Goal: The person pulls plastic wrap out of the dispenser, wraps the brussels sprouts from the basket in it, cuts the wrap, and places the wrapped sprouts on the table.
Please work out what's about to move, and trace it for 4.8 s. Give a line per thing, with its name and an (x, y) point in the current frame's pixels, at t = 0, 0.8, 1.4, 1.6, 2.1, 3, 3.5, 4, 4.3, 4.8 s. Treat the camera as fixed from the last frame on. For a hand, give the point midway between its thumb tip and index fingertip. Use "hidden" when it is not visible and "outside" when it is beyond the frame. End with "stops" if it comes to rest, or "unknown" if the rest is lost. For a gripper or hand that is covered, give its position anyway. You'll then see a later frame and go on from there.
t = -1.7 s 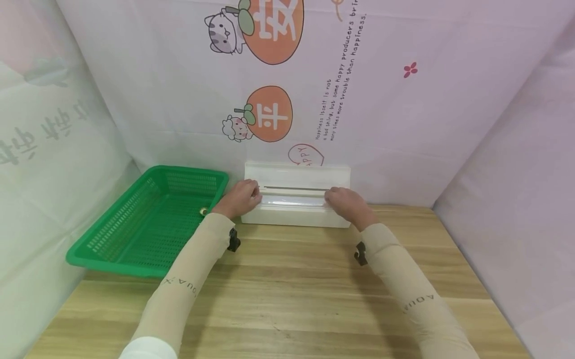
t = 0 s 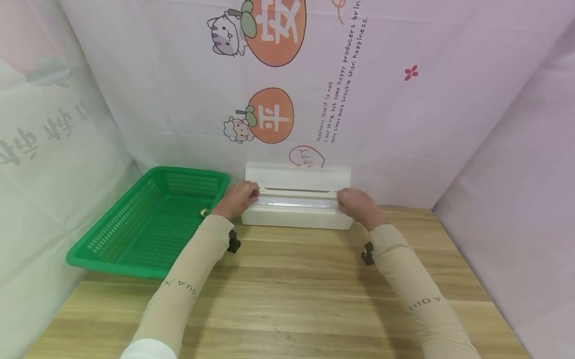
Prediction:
right hand: (348, 205) (348, 207) (346, 201) (345, 201) (344, 200) (350, 198) (354, 197) (360, 193) (364, 190) (372, 190)

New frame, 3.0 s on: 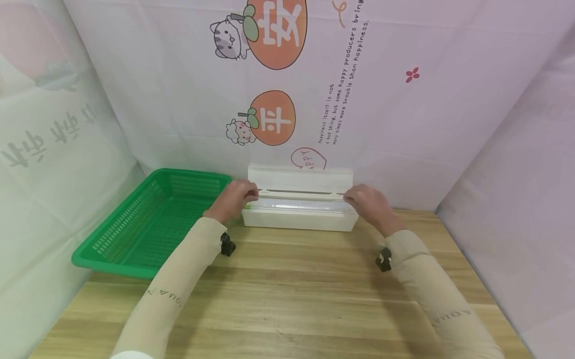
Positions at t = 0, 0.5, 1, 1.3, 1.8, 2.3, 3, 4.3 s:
clear plastic wrap sheet: (300, 201) (301, 200) (303, 200) (304, 200) (306, 203) (306, 222) (301, 247) (299, 251)
left hand: (264, 199) (261, 197) (260, 195) (259, 197) (260, 205) (256, 246) (254, 289) (255, 287)
right hand: (352, 199) (356, 199) (362, 194) (366, 192) (374, 192) (381, 216) (373, 271) (352, 294)

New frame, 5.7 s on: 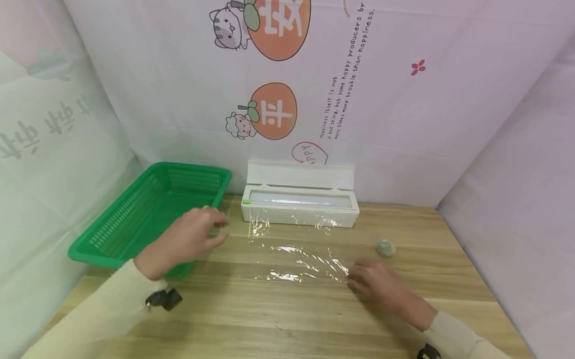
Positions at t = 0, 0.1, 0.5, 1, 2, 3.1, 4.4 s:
small green brussels sprout: (207, 207) (207, 207) (207, 207) (207, 207) (204, 206) (226, 196) (290, 251)
left hand: (232, 231) (225, 217) (203, 192) (206, 198) (213, 206) (233, 199) (298, 256)

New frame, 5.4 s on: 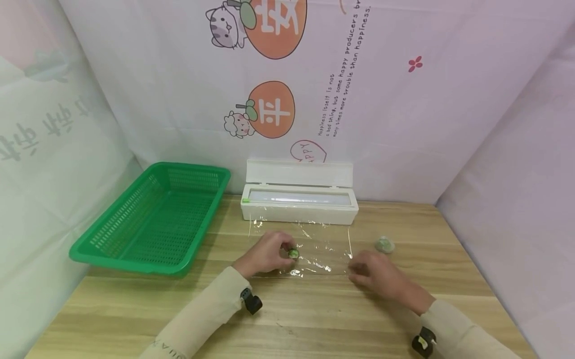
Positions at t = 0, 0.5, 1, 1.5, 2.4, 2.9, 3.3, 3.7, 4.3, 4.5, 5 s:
left hand: (300, 259) (302, 254) (298, 254) (272, 271) (259, 280) (259, 272) (259, 258) (262, 245) (261, 243) stops
right hand: (355, 274) (355, 273) (355, 273) (358, 271) (354, 279) (354, 273) (356, 259) (353, 251) (350, 246) (350, 246) (348, 251)

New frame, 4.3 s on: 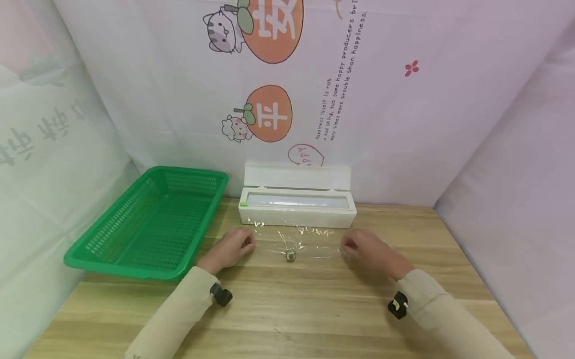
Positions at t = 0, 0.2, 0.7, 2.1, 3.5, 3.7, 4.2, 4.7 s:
small green brussels sprout: (290, 255) (290, 255) (291, 259) (292, 257) (291, 246) (292, 244) (290, 242) (290, 239)
left hand: (259, 247) (259, 249) (255, 248) (297, 260) (295, 248) (296, 248) (297, 243) (295, 242)
right hand: (349, 250) (348, 250) (347, 255) (303, 258) (295, 249) (296, 247) (297, 245) (296, 242)

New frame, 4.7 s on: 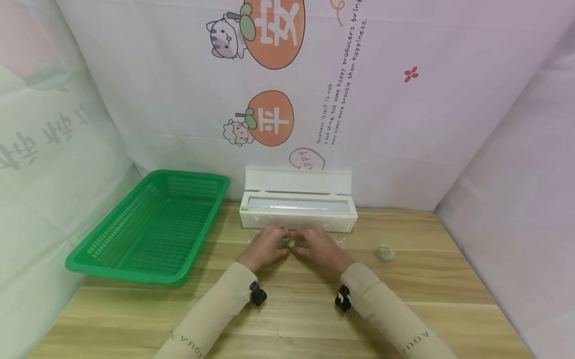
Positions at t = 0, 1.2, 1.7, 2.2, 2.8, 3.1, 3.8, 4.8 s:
clear plastic wrap sheet: (295, 239) (294, 238) (281, 240) stops
green slide cutter: (244, 208) (244, 208) (244, 208) (244, 208) (244, 208) (244, 208) (244, 211) (270, 210)
left hand: (296, 246) (289, 237) (260, 212) (255, 207) stops
right hand: (297, 246) (298, 244) (300, 238) (284, 222) (257, 207) (251, 206) (253, 212) (275, 211)

